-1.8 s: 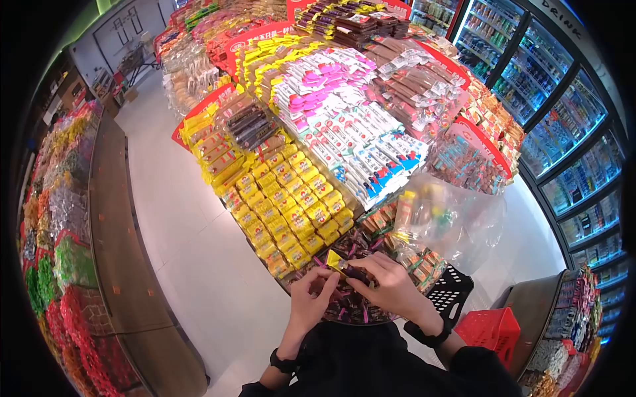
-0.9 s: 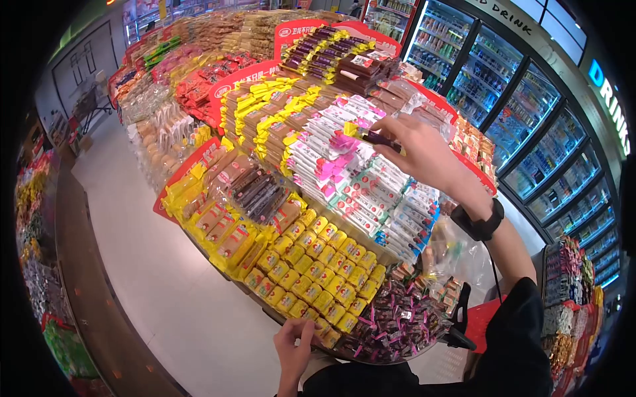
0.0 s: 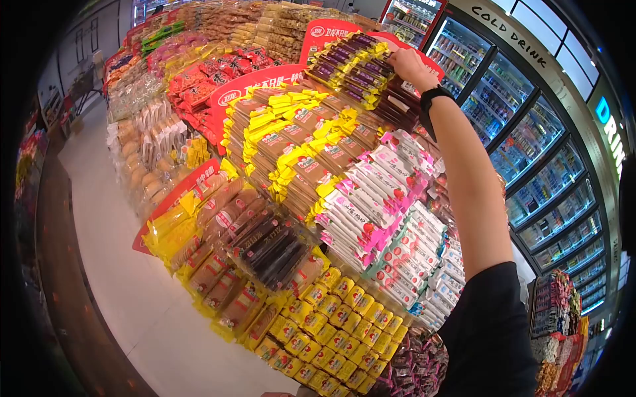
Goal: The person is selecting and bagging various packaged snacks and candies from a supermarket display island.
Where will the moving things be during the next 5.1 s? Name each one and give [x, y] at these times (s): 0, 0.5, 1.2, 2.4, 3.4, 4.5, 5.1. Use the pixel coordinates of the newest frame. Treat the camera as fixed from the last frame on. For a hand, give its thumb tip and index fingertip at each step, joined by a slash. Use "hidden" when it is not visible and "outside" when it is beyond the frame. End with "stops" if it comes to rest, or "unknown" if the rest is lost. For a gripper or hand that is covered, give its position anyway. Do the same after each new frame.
flat brown and yellow hawthorn packet: hidden hidden hidden hidden [515, 306] [494, 371] [497, 365]
clear plastic bag of snacks: [486, 309] [486, 309] [486, 309] [469, 307] [509, 328] stops
left hand: outside/[286, 396] outside outside [472, 395]/[476, 391] [482, 379]/[486, 375] [494, 377]/[491, 370] [493, 377]/[490, 371]
right hand: [388, 58]/[393, 58] [410, 73]/[409, 72] [558, 323]/[564, 319] [462, 297]/[461, 288] [513, 310]/[510, 308] [499, 368]/[502, 357] [500, 368]/[499, 356]

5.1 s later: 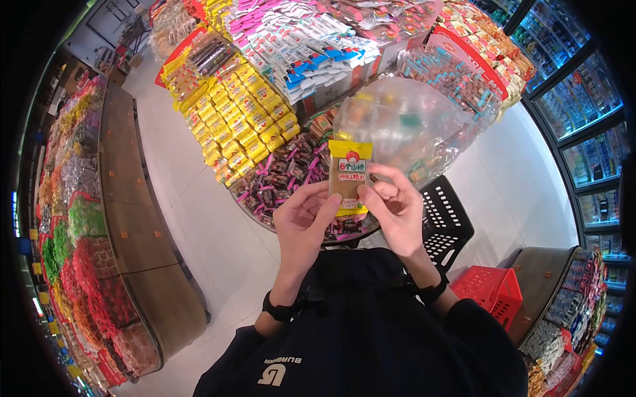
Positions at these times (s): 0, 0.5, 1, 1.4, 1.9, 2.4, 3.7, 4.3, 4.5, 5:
flat brown and yellow hawthorn packet: [349, 177] [349, 177] [347, 177] [346, 178] [345, 181] [344, 182] [359, 180] [350, 183] [349, 184] [360, 193]
left hand: [333, 198]/[332, 181] [334, 198]/[333, 182] [333, 197]/[332, 183] [333, 198]/[330, 184] [338, 204]/[330, 188] [335, 202]/[329, 189] [355, 217]/[350, 203] [340, 200]/[327, 183] [338, 202]/[325, 184] [356, 223]/[352, 204]
right hand: [361, 195]/[364, 168] [360, 197]/[364, 169] [358, 195]/[362, 169] [357, 195]/[361, 169] [356, 198]/[361, 173] [355, 199]/[359, 174] [368, 190]/[349, 173] [361, 191]/[361, 171] [360, 191]/[366, 173] [364, 202]/[362, 184]

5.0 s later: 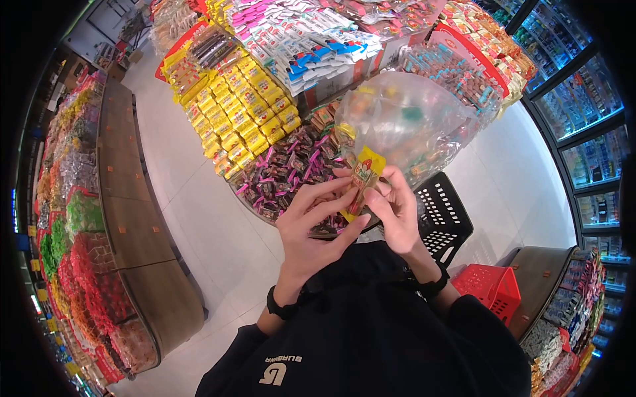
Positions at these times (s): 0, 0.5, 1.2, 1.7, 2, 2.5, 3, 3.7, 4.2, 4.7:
flat brown and yellow hawthorn packet: [363, 183] [327, 184] [274, 144] [198, 96] [175, 41] outside hidden hidden hidden hidden
left hand: [359, 213]/[355, 193] [325, 196]/[306, 180] [267, 171]/[268, 162] [194, 115]/[199, 113] [166, 55]/[176, 51] outside outside [180, 86]/[178, 80] [284, 176]/[288, 170] [398, 221]/[407, 212]
right hand: [367, 192]/[365, 174] [350, 184]/[345, 172] [287, 154]/[298, 136] [267, 135]/[272, 128] [303, 132]/[307, 129] [342, 163]/[348, 160] [345, 160]/[348, 158] [435, 147]/[432, 140] [362, 110]/[365, 107] [357, 110]/[365, 105]

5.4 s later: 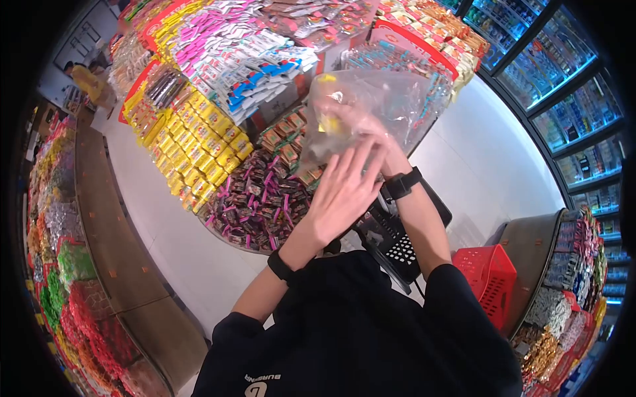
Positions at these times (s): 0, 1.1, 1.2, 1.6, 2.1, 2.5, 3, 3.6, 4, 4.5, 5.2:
long yellow pack of hawthorn discs: [328, 103] [415, 180] [410, 181] [352, 187] [325, 199] [255, 214] [162, 247] [148, 225] [138, 155] [130, 132] [113, 122]
black wheeled shopping basket: [402, 235] [402, 235] [402, 235] [402, 235] [398, 219] [386, 231] [349, 256] [332, 270] [332, 274] [299, 284] [230, 259]
left hand: [376, 183]/[382, 149] [324, 155]/[316, 140] [346, 180]/[343, 172] [350, 189]/[356, 181] [317, 189]/[330, 184] [243, 210]/[264, 200] [151, 242]/[170, 235] [140, 218]/[156, 212] [132, 148]/[145, 147] [125, 124]/[135, 133] [109, 115]/[117, 122]
right hand: [320, 102]/[321, 89] [436, 179]/[422, 170] [426, 193]/[418, 176] [388, 201]/[376, 204] [371, 265]/[382, 265] [367, 272]/[374, 276] [344, 290]/[349, 291] [320, 292]/[327, 294] [315, 284]/[323, 282] [283, 290]/[288, 293] [221, 270]/[224, 277]

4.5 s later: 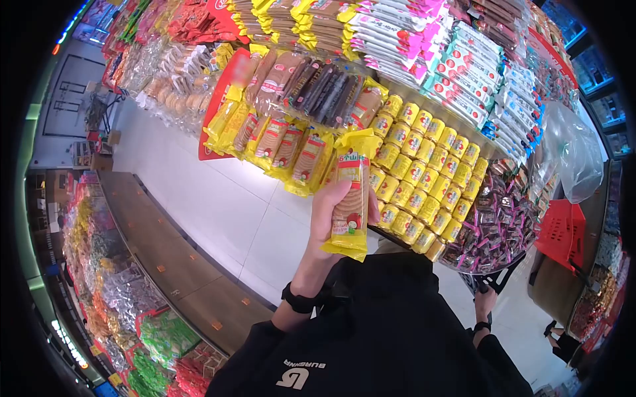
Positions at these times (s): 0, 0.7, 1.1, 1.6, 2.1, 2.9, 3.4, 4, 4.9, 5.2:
long yellow pack of hawthorn discs: [351, 195] [250, 172] [247, 172] [233, 176] [229, 172] [233, 115] [229, 126] [226, 118] stops
black wheeled shopping basket: [490, 278] [429, 280] [415, 281] [412, 281] [411, 281] [413, 283] [410, 283] [411, 284] [419, 284] [418, 284]
left hand: [336, 181]/[369, 193] [222, 162]/[254, 171] [221, 165]/[244, 167] [205, 170]/[231, 176] [202, 166]/[226, 165] [225, 117]/[214, 104] [225, 134]/[224, 121] [223, 131]/[221, 114] [321, 191]/[327, 181] [335, 194]/[337, 173]
right hand: [479, 288]/[482, 289] [428, 296]/[431, 300] [406, 295]/[409, 297] [408, 297]/[411, 298] stops

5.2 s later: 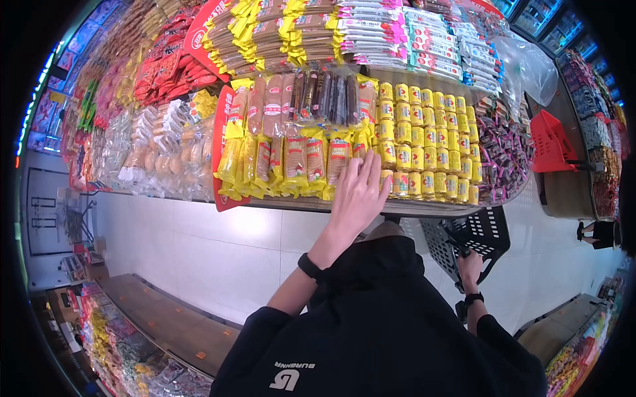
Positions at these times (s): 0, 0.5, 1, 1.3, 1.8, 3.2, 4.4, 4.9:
clear plastic bag of snacks: [527, 69] [527, 69] [527, 69] [527, 69] [527, 69] [578, 75] [529, 173] [533, 160]
black wheeled shopping basket: [467, 238] [467, 238] [472, 236] [493, 227] [516, 216] [554, 185] stops
left hand: [382, 178]/[377, 158] [368, 186]/[369, 163] [369, 179]/[369, 162] [373, 174]/[372, 164] [456, 144]/[457, 131] [475, 159]/[476, 148] [508, 166]/[512, 153] [517, 158]/[521, 150]
right hand: [464, 254]/[465, 253] [463, 254]/[465, 254] [464, 252]/[468, 252] [476, 246]/[479, 246] [488, 246]/[491, 245] unknown

